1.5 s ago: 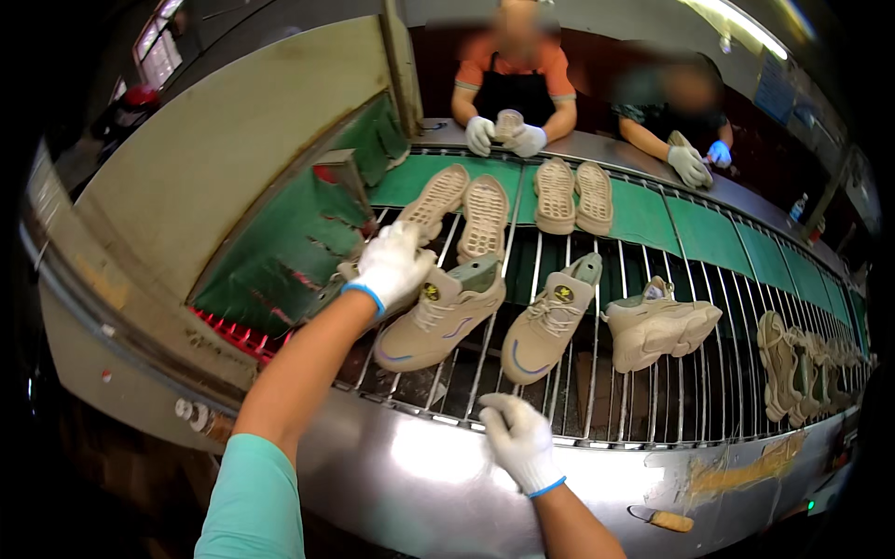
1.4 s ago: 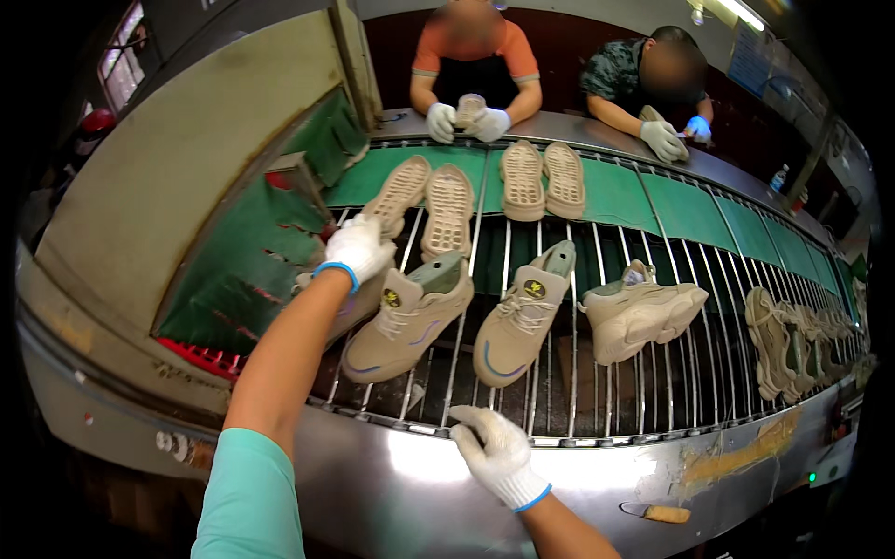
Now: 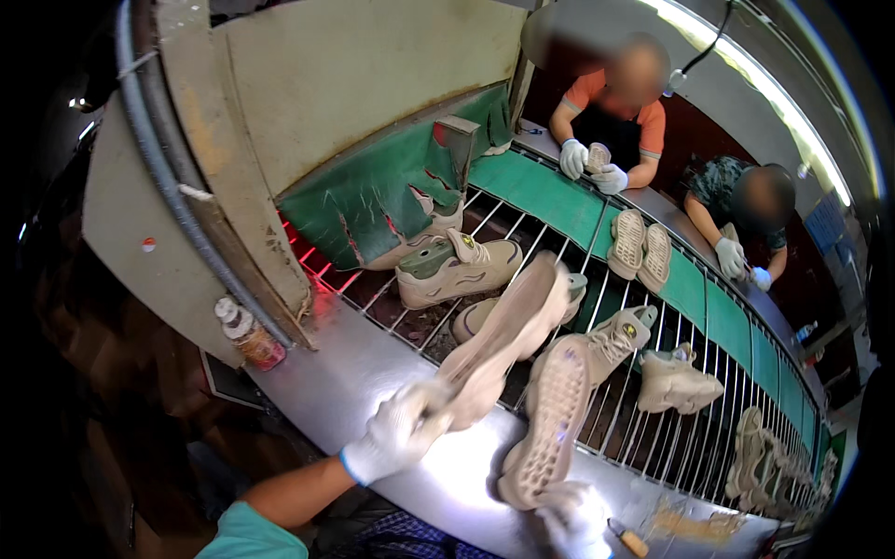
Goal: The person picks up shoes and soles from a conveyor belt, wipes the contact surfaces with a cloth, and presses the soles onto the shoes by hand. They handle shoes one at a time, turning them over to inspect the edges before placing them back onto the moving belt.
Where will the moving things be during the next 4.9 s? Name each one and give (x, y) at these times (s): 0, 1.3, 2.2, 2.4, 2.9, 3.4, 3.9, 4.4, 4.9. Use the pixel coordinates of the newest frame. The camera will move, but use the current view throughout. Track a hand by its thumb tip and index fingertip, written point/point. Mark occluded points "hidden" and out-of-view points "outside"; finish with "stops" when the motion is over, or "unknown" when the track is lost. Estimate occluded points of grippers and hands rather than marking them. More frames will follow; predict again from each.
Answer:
beige rubber sole: (550, 422) (504, 446) (500, 444) (498, 441) (498, 443) (497, 444) (512, 438) (500, 436) (457, 537)
beige rubber sole: (503, 340) (439, 421) stops
beige laced sneaker upper: (459, 271) (459, 271) (459, 271) (459, 271) (464, 265) (477, 247) (578, 537) outside outside
beige laced sneaker upper: (422, 235) (434, 218) (540, 183) (540, 183) (540, 183) (540, 183) (540, 183) (540, 183) hidden
left hand: (448, 417)/(443, 405) (401, 201)/(372, 203) (506, 301)/(498, 262) (498, 338)/(491, 288) (436, 260)/(425, 230) (441, 237)/(446, 237) (483, 528)/(525, 480) (574, 407)/(572, 406) (468, 552)/(502, 535)
right hand: (548, 514)/(550, 500) (514, 491)/(518, 479) (514, 478)/(519, 472) (510, 475)/(516, 466) (489, 507)/(496, 501) (502, 502)/(507, 495) (589, 549)/(564, 524) outside/(507, 554) outside/(473, 552)

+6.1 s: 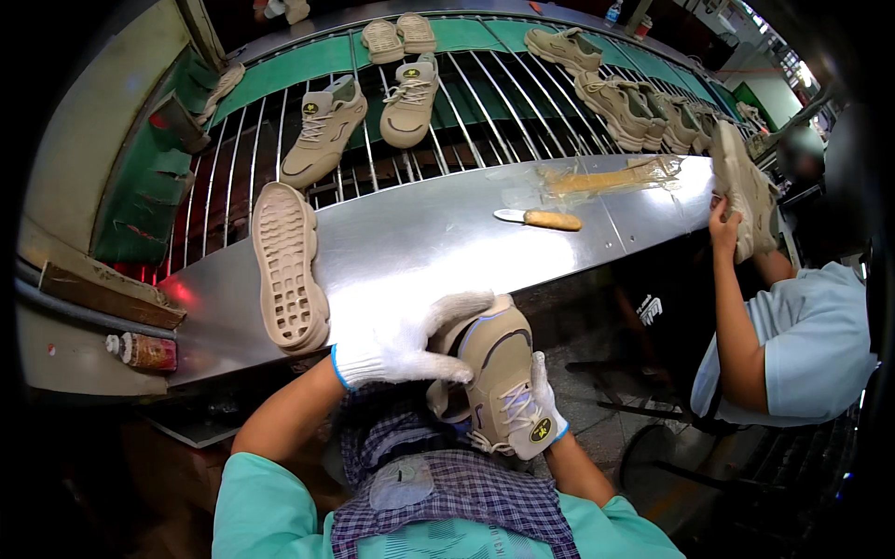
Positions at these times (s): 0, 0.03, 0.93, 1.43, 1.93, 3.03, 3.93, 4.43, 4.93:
beige rubber sole: (453, 356) (455, 351) (484, 344) (466, 335) (465, 345) (467, 388) (482, 388) (437, 333) (475, 400)
beige laced sneaker upper: (503, 380) (508, 376) (518, 369) (421, 390) (427, 397) (411, 407) (418, 401) (414, 413) (447, 369)
left hand: (468, 375)/(479, 298) (469, 373)/(480, 296) (482, 392)/(468, 310) (400, 318)/(386, 277) (415, 330)/(402, 294) (414, 293)/(397, 306) (378, 285)/(388, 269) (349, 360)/(394, 349) (449, 312)/(459, 329)
right hand: (536, 349)/(487, 349) (541, 349)/(493, 349) (550, 346)/(510, 339) (497, 428)/(484, 394) (467, 352)/(450, 315) (442, 357)/(438, 309) (404, 328)/(415, 310) (453, 484)/(469, 336) (506, 423)/(488, 351)

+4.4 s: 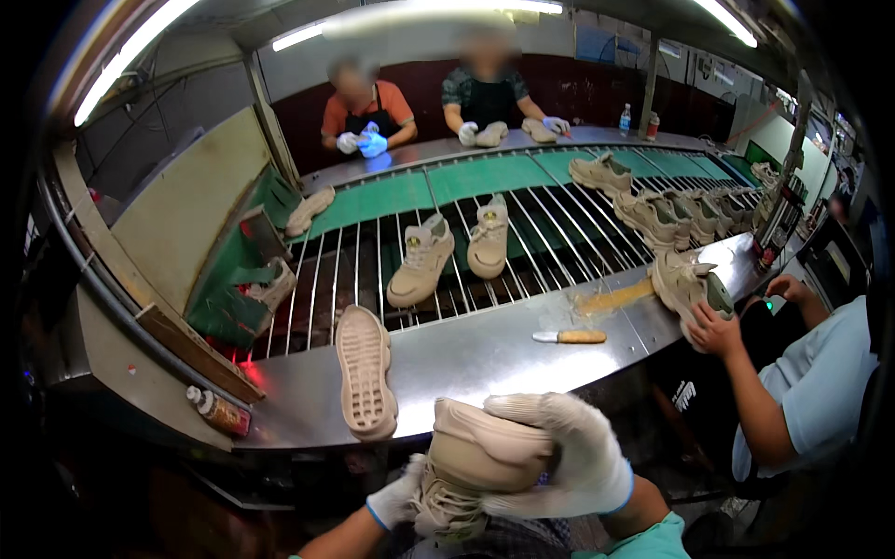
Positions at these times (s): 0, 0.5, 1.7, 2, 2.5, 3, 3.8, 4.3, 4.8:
beige rubber sole: (492, 430) (510, 491) (533, 490) (532, 470) (545, 473) (520, 467) (482, 547) (557, 297) (536, 284)
beige laced sneaker upper: (466, 482) (493, 461) (507, 446) (505, 435) (517, 444) (499, 436) (474, 500) (509, 335) (504, 321)
left hand: (419, 442)/(456, 442) (501, 411)/(509, 425) (512, 520)/(495, 480) (516, 501)/(491, 473) (525, 505)/(499, 473) (486, 487)/(459, 430) (453, 435)/(492, 439) (525, 366)/(475, 308) (513, 314)/(459, 269)
right hand: (485, 504)/(500, 396) (541, 496)/(532, 442) (530, 521)/(542, 466) (530, 501)/(552, 446) (547, 498)/(564, 437) (529, 497)/(543, 433) (493, 541)/(495, 475) (562, 263)/(536, 251) (524, 260)/(535, 229)

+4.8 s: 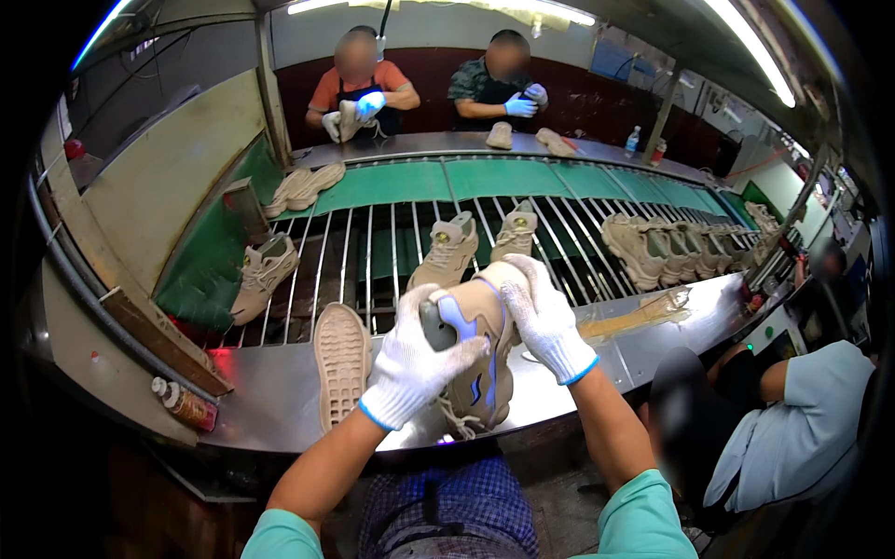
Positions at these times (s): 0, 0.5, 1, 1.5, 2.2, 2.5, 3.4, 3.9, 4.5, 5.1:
beige rubber sole: (509, 314) (462, 320) (457, 325) (511, 348) (467, 385) (450, 380) (444, 396) (430, 364) (398, 253) (398, 253)
beige laced sneaker upper: (471, 349) (423, 342) (418, 339) (472, 383) (443, 409) (425, 409) (423, 422) (388, 343) (386, 284) (386, 284)
left hand: (483, 345)/(428, 289) (431, 324)/(391, 286) (418, 326)/(371, 295) (490, 424)/(463, 362) (483, 470)/(496, 449) (472, 478)/(483, 463) (449, 494)/(461, 481) (344, 419)/(322, 383) (246, 372)/(240, 368) (172, 323)/(192, 322)
right hand: (500, 288)/(514, 253) (452, 356)/(468, 320) (466, 396)/(471, 362) (527, 367)/(527, 328) (505, 417)/(529, 401) (477, 423)/(497, 407) (469, 443)/(468, 421) (431, 338)/(411, 340) (400, 353)/(401, 342) (391, 333)/(390, 326)

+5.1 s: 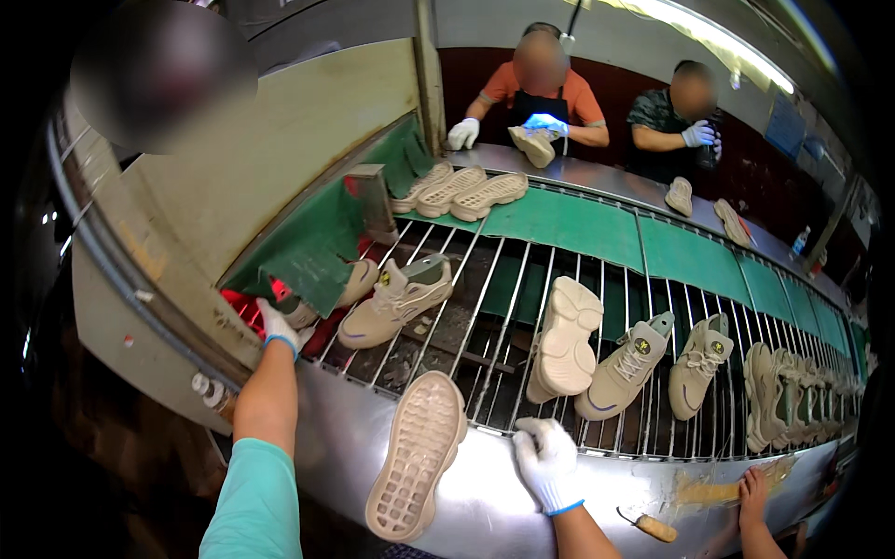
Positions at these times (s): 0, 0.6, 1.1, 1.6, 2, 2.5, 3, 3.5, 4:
beige rubber sole: (417, 454) (417, 454) (417, 454) (417, 454) (417, 454) (417, 454) (411, 427) (453, 545) outside
beige laced sneaker upper: (396, 299) (396, 299) (396, 299) (392, 303) (398, 299) (353, 344) outside outside outside
beige laced sneaker upper: (333, 289) (369, 258) (407, 248) stops
left hand: (257, 296)/(283, 298) (352, 221)/(336, 228) (359, 231)/(342, 227) (377, 271)/(374, 269) (407, 320)/(383, 281) (390, 358)/(407, 317) (419, 377)/(403, 348) (457, 529)/(485, 489) outside
right hand: (521, 435)/(522, 426) (497, 443)/(499, 433) (490, 445)/(490, 434) (488, 443)/(490, 433) (491, 433)/(493, 426) (531, 460)/(510, 454) outside outside outside

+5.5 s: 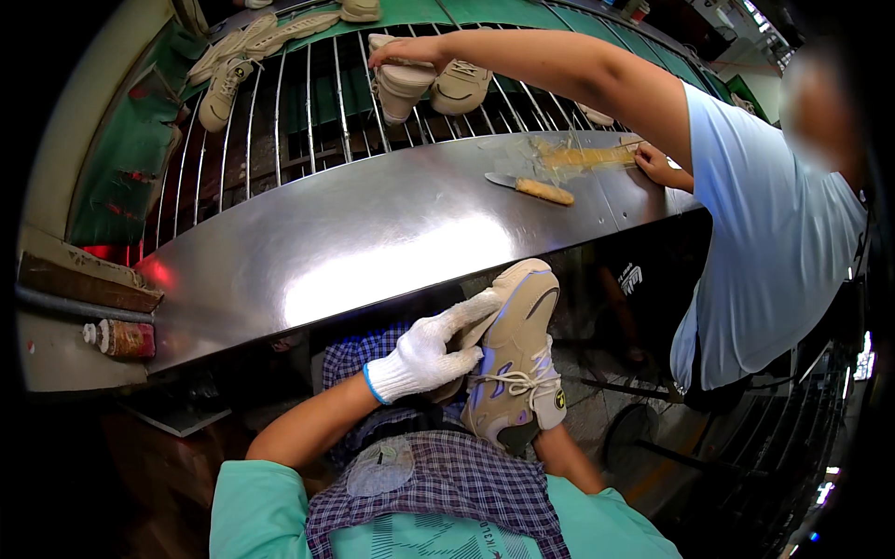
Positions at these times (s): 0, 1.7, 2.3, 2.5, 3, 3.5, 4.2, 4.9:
beige rubber sole: (482, 319) (429, 319) (463, 356) (460, 355) (457, 363) (434, 326) (465, 362) (477, 371)
beige laced sneaker upper: (515, 361) (405, 384) (402, 377) (401, 382) (405, 394) (401, 382) (419, 391) (429, 355)
left hand: (472, 352)/(489, 295) (351, 267)/(375, 263) (361, 256)/(385, 264) (365, 263)/(377, 274) (406, 273)/(395, 285) (335, 259)/(363, 259) (320, 248)/(364, 229) (427, 293)/(428, 296)
right hand: (542, 328)/(503, 320) (485, 393)/(464, 350) (384, 260)/(387, 243) (422, 316)/(427, 260) (435, 339)/(424, 285) (458, 379)/(437, 335) (389, 357)/(393, 243) (469, 394)/(469, 343)

